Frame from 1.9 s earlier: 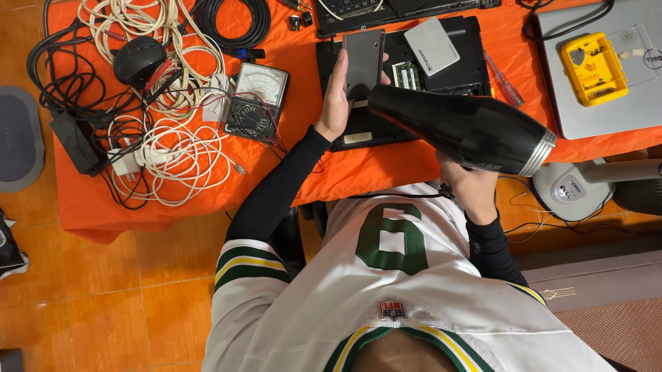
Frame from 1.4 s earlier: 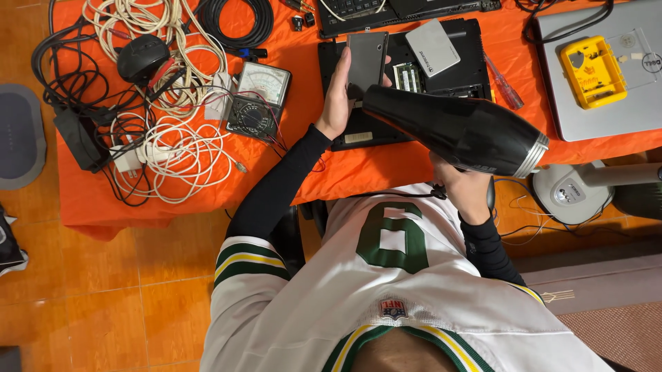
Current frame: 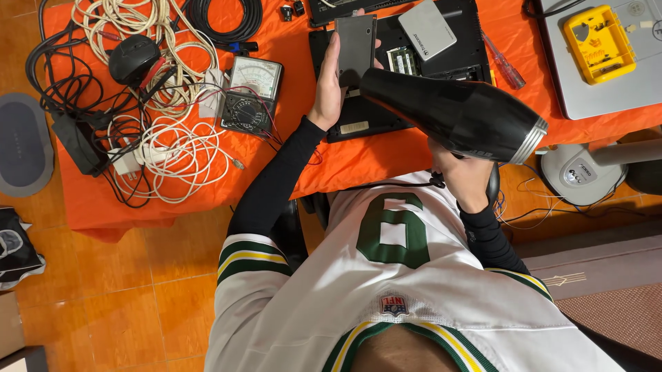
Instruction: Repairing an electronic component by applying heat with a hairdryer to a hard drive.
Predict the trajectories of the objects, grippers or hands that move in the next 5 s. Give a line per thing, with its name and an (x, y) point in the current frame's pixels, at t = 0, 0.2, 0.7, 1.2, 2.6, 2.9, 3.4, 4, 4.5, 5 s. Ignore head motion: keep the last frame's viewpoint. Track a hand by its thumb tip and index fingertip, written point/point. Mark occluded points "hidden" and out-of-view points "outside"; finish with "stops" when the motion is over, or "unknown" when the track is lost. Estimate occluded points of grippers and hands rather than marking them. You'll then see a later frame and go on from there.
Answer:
black hairdryer: (463, 117) (463, 118) (465, 114) (464, 114) (461, 116) (460, 116) (456, 118) (454, 119) stops
left hand: (331, 37)/(359, 12) (331, 37)/(361, 13) (330, 37)/(372, 33) (331, 36)/(370, 33) (328, 37)/(367, 32) (327, 38)/(366, 34) (328, 37)/(370, 35) (328, 34)/(365, 22) (326, 34)/(363, 24) (326, 36)/(365, 29)

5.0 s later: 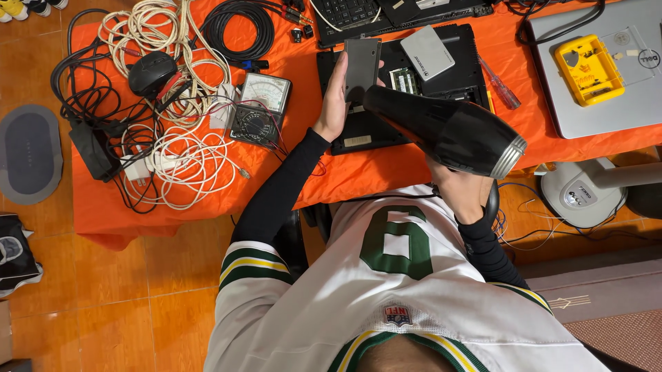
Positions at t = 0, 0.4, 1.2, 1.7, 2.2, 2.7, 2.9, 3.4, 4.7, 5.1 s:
black hairdryer: (454, 132) (454, 130) (454, 131) (457, 131) (488, 124) (484, 124) (487, 123) (486, 121) (477, 124) (477, 124)
dark gray hard drive: (362, 68) (362, 67) (363, 67) (371, 70) (384, 76) stops
left hand: (338, 57)/(374, 51) (340, 56)/(373, 50) (340, 57)/(373, 51) (353, 63)/(375, 46) (388, 100)/(383, 44) (378, 85)/(394, 53) (375, 80)/(396, 58) (373, 81)/(396, 56) (368, 76)/(393, 50) (368, 75)/(393, 50)
right hand: (427, 154)/(430, 150) (427, 150)/(429, 147) (426, 155)/(429, 150) (431, 150)/(434, 143) (450, 147)/(452, 140) (447, 148)/(448, 144) (448, 147)/(452, 140) (448, 147)/(451, 138) (443, 149)/(441, 147) (443, 148)/(441, 147)

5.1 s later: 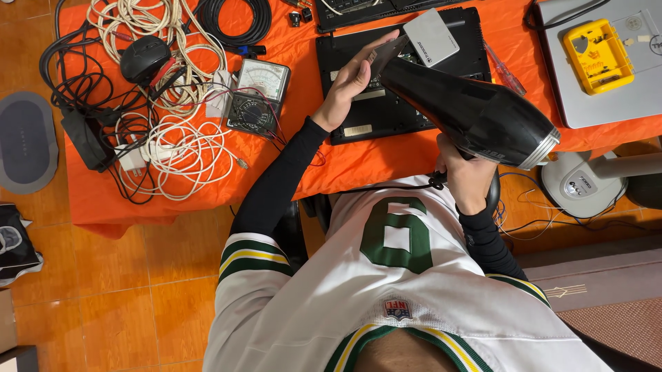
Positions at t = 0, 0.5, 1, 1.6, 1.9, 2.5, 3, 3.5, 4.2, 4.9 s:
black hairdryer: (479, 114) (477, 114) (476, 113) (476, 112) (476, 113) (477, 112) (481, 109) (465, 116) (466, 115) (478, 116)
dark gray hard drive: (384, 58) (384, 58) (382, 57) (376, 62) (376, 64) (375, 64) (375, 63) (356, 45) (361, 49) (369, 54)
left hand: (366, 62)/(393, 36) (365, 62)/(392, 36) (364, 61)/(391, 36) (356, 56)/(384, 27) (357, 56)/(387, 31) (359, 57)/(389, 35) (355, 53)/(380, 25) (347, 48)/(338, 9) (349, 50)/(347, 8) (362, 60)/(366, 20)

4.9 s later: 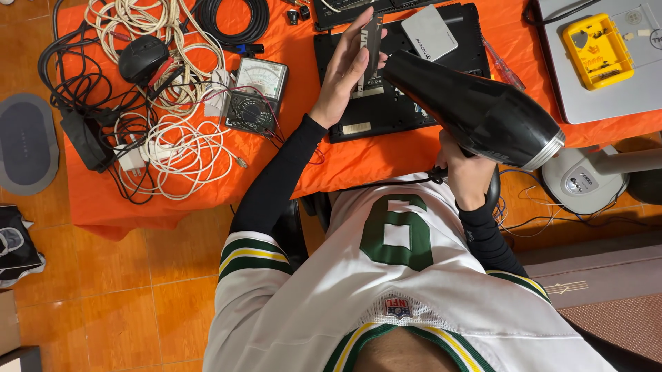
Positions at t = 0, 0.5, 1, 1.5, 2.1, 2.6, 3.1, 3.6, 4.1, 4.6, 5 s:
black hairdryer: (482, 112) (481, 111) (479, 111) (478, 111) (478, 112) (480, 111) (474, 113) (480, 111) (477, 110) (472, 112) (461, 107)
dark gray hard drive: (370, 49) (372, 56) (370, 59) (371, 59) (371, 61) (365, 60) (359, 45) (380, 49) (363, 52) (345, 60) (351, 52)
left hand: (363, 55)/(368, 13) (367, 62)/(368, 16) (364, 59)/(374, 19) (361, 58)/(376, 22) (359, 55)/(380, 23) (358, 56)/(366, 21) (354, 50)/(349, 8) (364, 59)/(379, 21) (338, 38)/(354, 29) (330, 40)/(358, 64) (335, 36)/(349, 27)
right hand: (446, 135)/(444, 131) (445, 136)/(444, 131) (444, 136)/(441, 132) (443, 136)/(441, 134) (443, 135)/(441, 133) (444, 136)/(442, 132) (441, 137)/(439, 133) (443, 136)/(441, 133) (442, 135)/(440, 133) (438, 135)/(435, 134) (432, 132)/(432, 129)

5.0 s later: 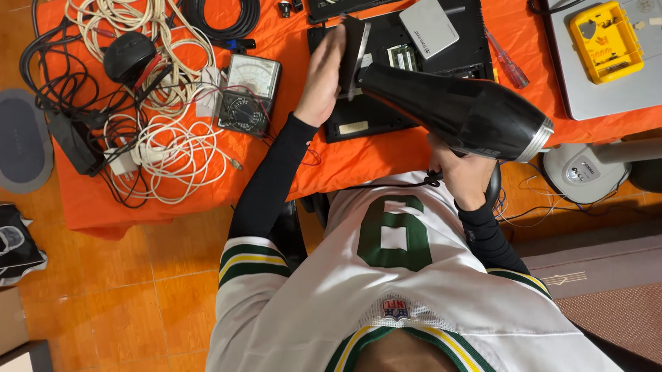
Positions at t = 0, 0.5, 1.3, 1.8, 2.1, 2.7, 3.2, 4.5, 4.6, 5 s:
black hairdryer: (465, 113) (484, 78) outside outside (448, 2) outside hidden outside stops
dark gray hard drive: (354, 54) (337, 33) outside (320, 8) (318, 3) outside stops
left hand: (337, 38)/(351, 27) (315, 24)/(342, 14) outside (290, 1)/outside (287, 0)/outside outside stops
right hand: (435, 137)/(435, 134) (447, 115)/(447, 120) (444, 35)/(448, 31) (434, 42)/(437, 41) (436, 44)/(440, 44) (441, 41)/(444, 41) unknown

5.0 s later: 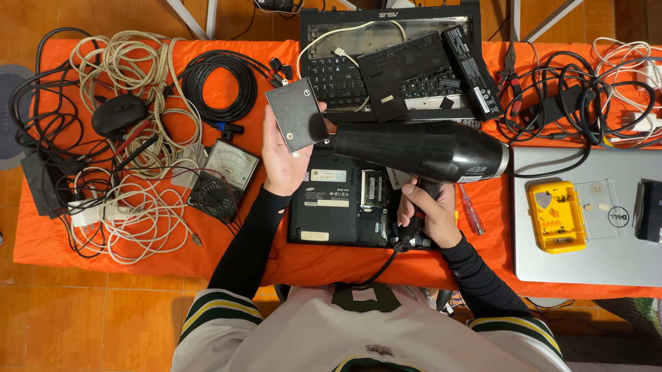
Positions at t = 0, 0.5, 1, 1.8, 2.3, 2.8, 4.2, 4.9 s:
dark gray hard drive: (297, 115) (297, 114) (301, 113) (307, 113) (311, 121) (314, 115) (304, 133) (317, 129)
left hand: (266, 109)/(305, 92) (267, 108)/(305, 91) (303, 125)/(303, 87) (321, 141)/(297, 84) (303, 139)/(318, 103) (320, 144)/(311, 94) (293, 136)/(303, 96) (326, 156)/(319, 101)

